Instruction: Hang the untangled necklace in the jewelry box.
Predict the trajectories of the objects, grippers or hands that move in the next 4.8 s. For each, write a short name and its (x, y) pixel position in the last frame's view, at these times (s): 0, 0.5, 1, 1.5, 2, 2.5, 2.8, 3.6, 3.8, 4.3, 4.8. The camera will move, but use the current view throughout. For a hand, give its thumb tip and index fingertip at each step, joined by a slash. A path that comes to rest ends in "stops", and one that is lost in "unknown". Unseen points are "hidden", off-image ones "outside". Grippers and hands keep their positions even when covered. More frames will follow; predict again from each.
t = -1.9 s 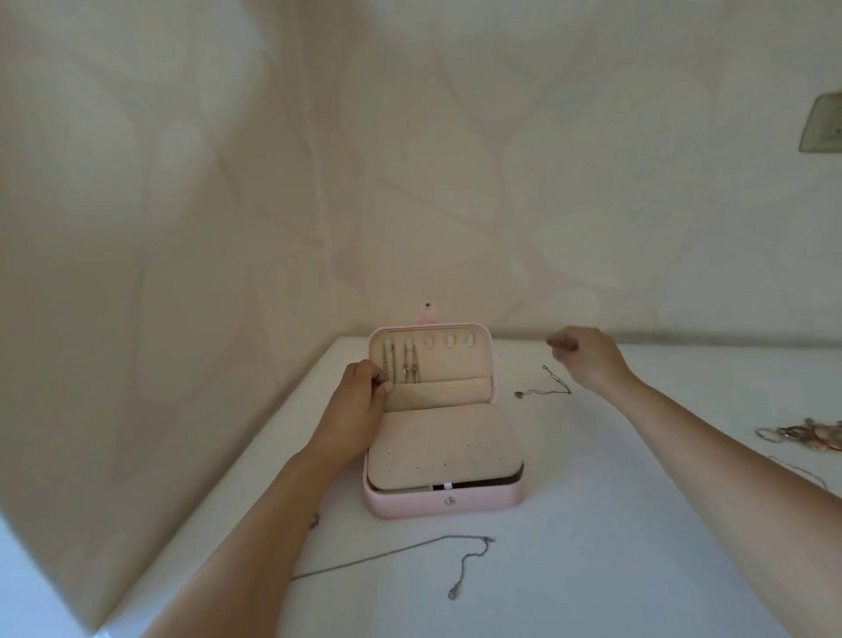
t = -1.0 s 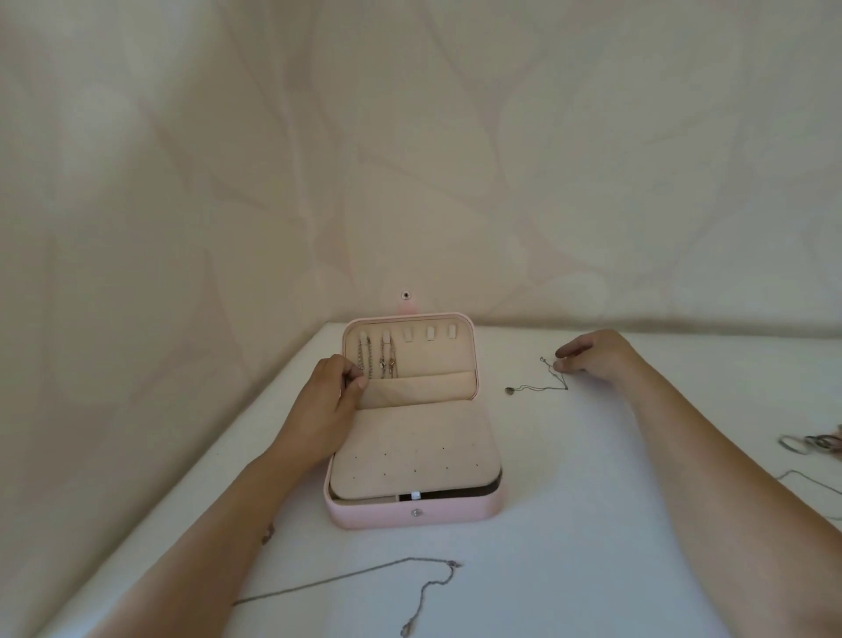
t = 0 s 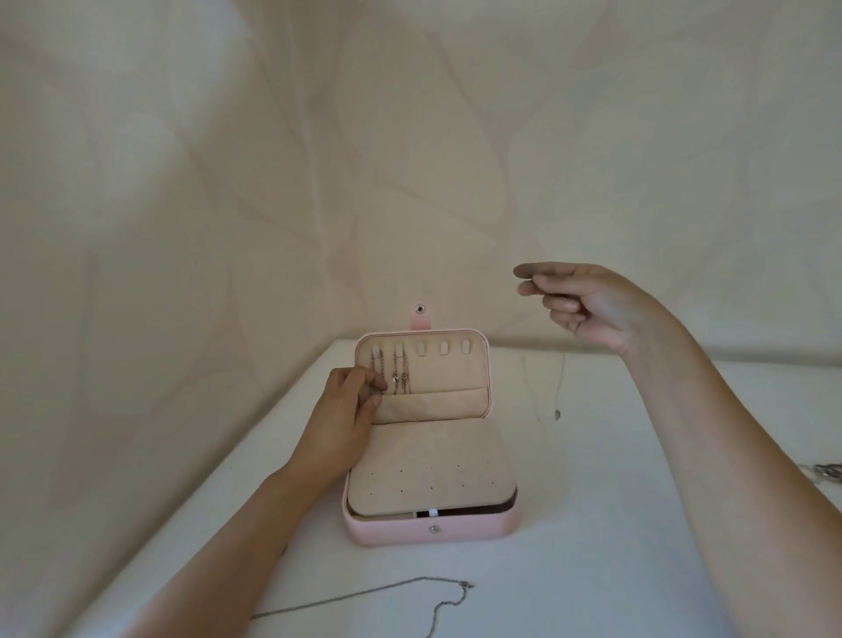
pink jewelry box: (426, 445) (430, 446) (431, 446) (432, 445) (431, 445) (434, 461) (431, 485) (431, 485) (431, 485) (435, 460) (435, 446)
thin necklace with small round pendant: (553, 368) (474, 418) (480, 426) (502, 395) (580, 379) (586, 429) (511, 457) (473, 513) (477, 490) (499, 360) (452, 309)
left hand: (373, 392)/(385, 386) (372, 392)/(385, 392) (371, 392)/(387, 386) (372, 390)/(386, 383) (370, 390)/(385, 385) (365, 404)/(368, 407) (480, 398)/(493, 385) (469, 405)/(473, 453) (450, 386)/(443, 435) (410, 413)/(411, 425) (403, 404)/(406, 400)
right hand: (534, 284)/(516, 277) (451, 354)/(425, 347) (444, 381)/(416, 356) (471, 313)/(446, 305) (558, 327)/(557, 323) (551, 366)/(553, 387) (478, 357)/(478, 383) (470, 438)/(459, 453) (460, 396)/(471, 430) (479, 248)/(470, 270) (439, 227)/(433, 244)

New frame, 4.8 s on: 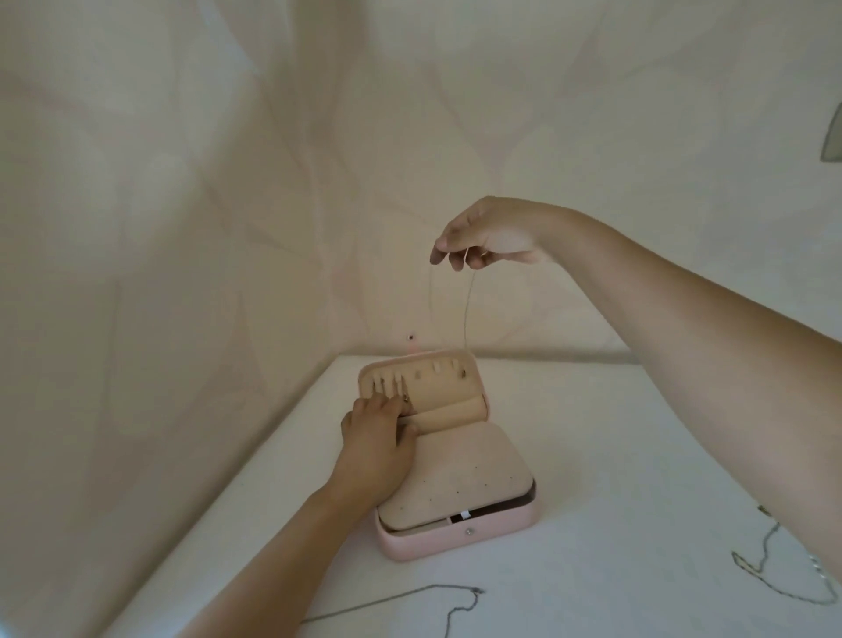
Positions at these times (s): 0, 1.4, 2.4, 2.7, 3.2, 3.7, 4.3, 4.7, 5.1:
pink jewelry box: (441, 456) (449, 459) (452, 459) (460, 458) (468, 468) (498, 470) (559, 472) (566, 473) (571, 478)
thin necklace with small round pendant: (453, 324) (433, 379) (431, 390) (442, 388) (579, 412) stops
gold necklace with white beads: (781, 562) (781, 562) (781, 562) (781, 562) (781, 562) (781, 562) outside (836, 623) outside
left hand: (408, 416)/(411, 412) (417, 415)/(420, 414) (415, 412)/(422, 410) (421, 418)/(426, 417) (435, 421)/(438, 422) (468, 429)/(463, 430) (517, 427)/(519, 425) (525, 428)/(528, 426) (531, 432)/(534, 428)
right hand: (439, 248)/(434, 263) (424, 355)/(414, 354) (426, 372)/(432, 348) (433, 363)/(434, 338) (504, 373)/(510, 353) (693, 566)/(736, 514) (765, 608)/(709, 555) (743, 540)/(748, 538) (752, 449)/(745, 454)

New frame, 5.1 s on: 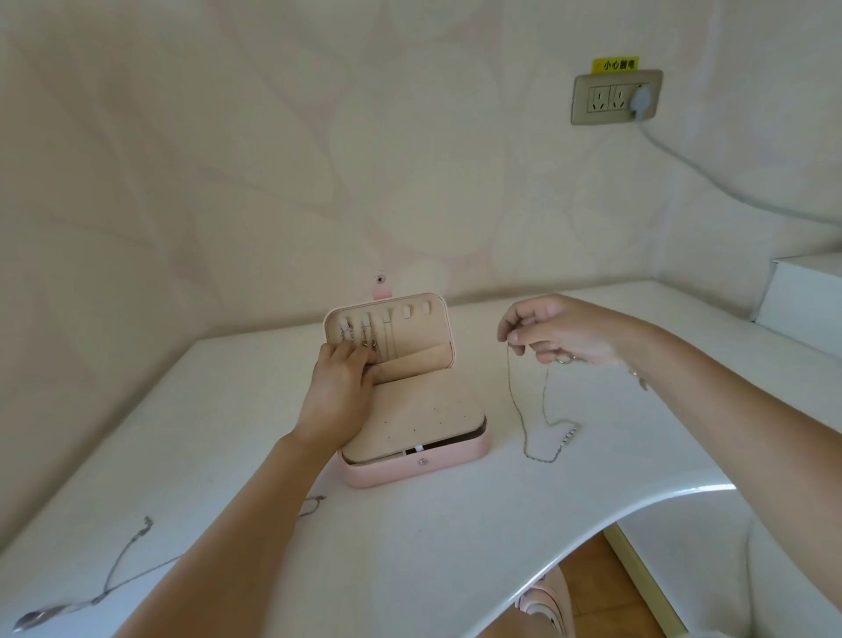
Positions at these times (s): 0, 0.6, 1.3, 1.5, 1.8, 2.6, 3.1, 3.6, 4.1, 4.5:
pink jewelry box: (403, 396) (410, 400) (417, 401) stops
gold necklace with white beads: (538, 410) (433, 300) (410, 279) (401, 289) (408, 309) (416, 329) (414, 334) stops
right hand: (510, 342)/(503, 346) (421, 195)/(410, 194) (389, 190)/(376, 185) (395, 209)/(383, 199) (403, 259)/(395, 251) (408, 304)/(406, 305) (412, 309)/(412, 308) (413, 303)/(412, 304) (410, 307)/(410, 304) (408, 310)/(404, 301)

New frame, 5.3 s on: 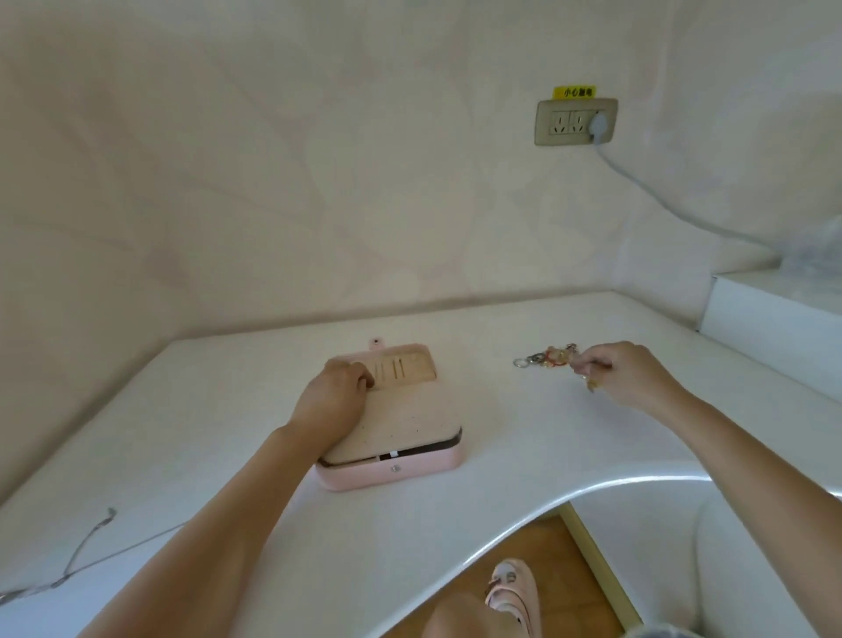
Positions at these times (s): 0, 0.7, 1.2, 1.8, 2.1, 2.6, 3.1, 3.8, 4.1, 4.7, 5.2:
long chain necklace with teardrop pendant: (99, 562) (99, 562) (99, 562) (178, 542) (172, 573) (189, 547) (174, 570) (258, 396) (256, 431) (288, 445) (290, 447)
small yellow charm: (592, 383) (564, 411) (556, 408) stops
left hand: (356, 373)/(370, 379) (365, 400)/(369, 376) (130, 492)/(134, 454) outside/(163, 550) (120, 562)/(115, 528) (104, 519)/(74, 541) (47, 452)/(46, 458) (83, 366)/(67, 378) (166, 298)/(168, 301) (274, 334)/(286, 354) (289, 350)/(302, 365)
right hand: (594, 371)/(572, 371) (544, 429)/(517, 409) (396, 455)/(380, 440) (267, 609)/(234, 551) outside/(271, 591) outside/(291, 613) (347, 570)/(336, 566) (413, 356)/(404, 359) (379, 312)/(369, 310) (284, 342)/(273, 322) (294, 351)/(288, 351)

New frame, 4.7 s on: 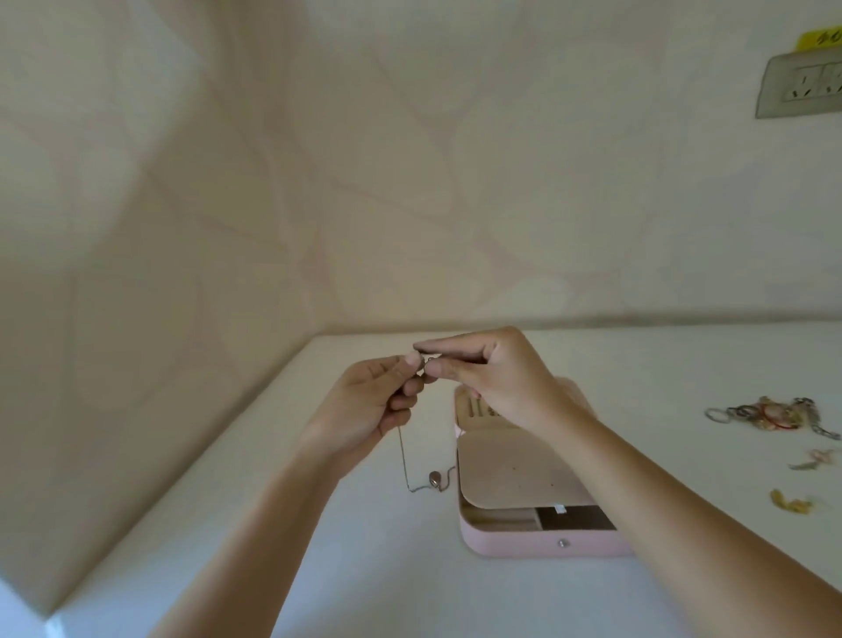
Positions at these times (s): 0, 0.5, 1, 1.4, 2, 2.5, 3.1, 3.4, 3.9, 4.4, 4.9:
left hand: (421, 356)/(431, 378) (435, 374)/(444, 390) (423, 384)/(424, 397) (435, 393)/(452, 404) (433, 396)/(436, 406) (458, 419)/(468, 425) (456, 413)/(464, 427) (456, 412)/(454, 426) (441, 407)/(448, 415) (436, 400)/(433, 411) (432, 390)/(430, 405)
right hand: (429, 364)/(418, 339) (438, 375)/(432, 375) (442, 379)/(429, 352) (439, 384)/(427, 341) (437, 389)/(417, 321) (459, 384)/(421, 341) (460, 394)/(432, 373) (451, 410)/(448, 407) (442, 407)/(437, 397) (443, 401)/(438, 398) (439, 388)/(430, 383)

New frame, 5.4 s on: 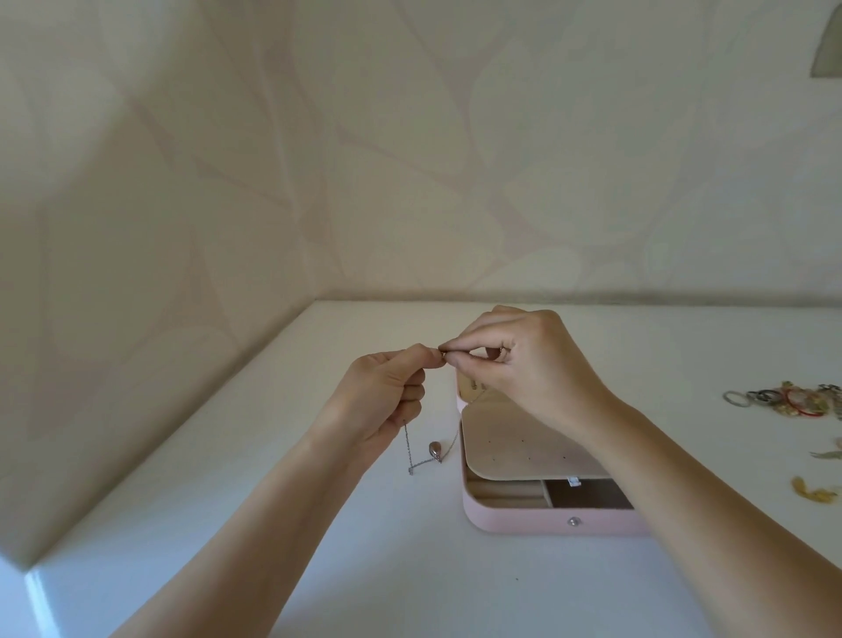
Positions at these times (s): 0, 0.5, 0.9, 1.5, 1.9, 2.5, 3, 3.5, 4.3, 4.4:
left hand: (440, 360)/(437, 380) (437, 358)/(433, 376) (438, 359)/(437, 370) (438, 352)/(423, 359) (440, 347)/(439, 369) (364, 403)/(397, 378) (392, 399)/(435, 385) (423, 373)/(423, 382) (422, 362)/(414, 378) (426, 364)/(423, 380)
right hand: (449, 356)/(440, 353) (448, 352)/(438, 351) (448, 354)/(441, 350) (448, 347)/(435, 337) (453, 340)/(440, 338) (444, 388)/(434, 396) (412, 430)/(396, 424) (429, 385)/(415, 391) (445, 363)/(434, 363) (444, 366)/(432, 364)

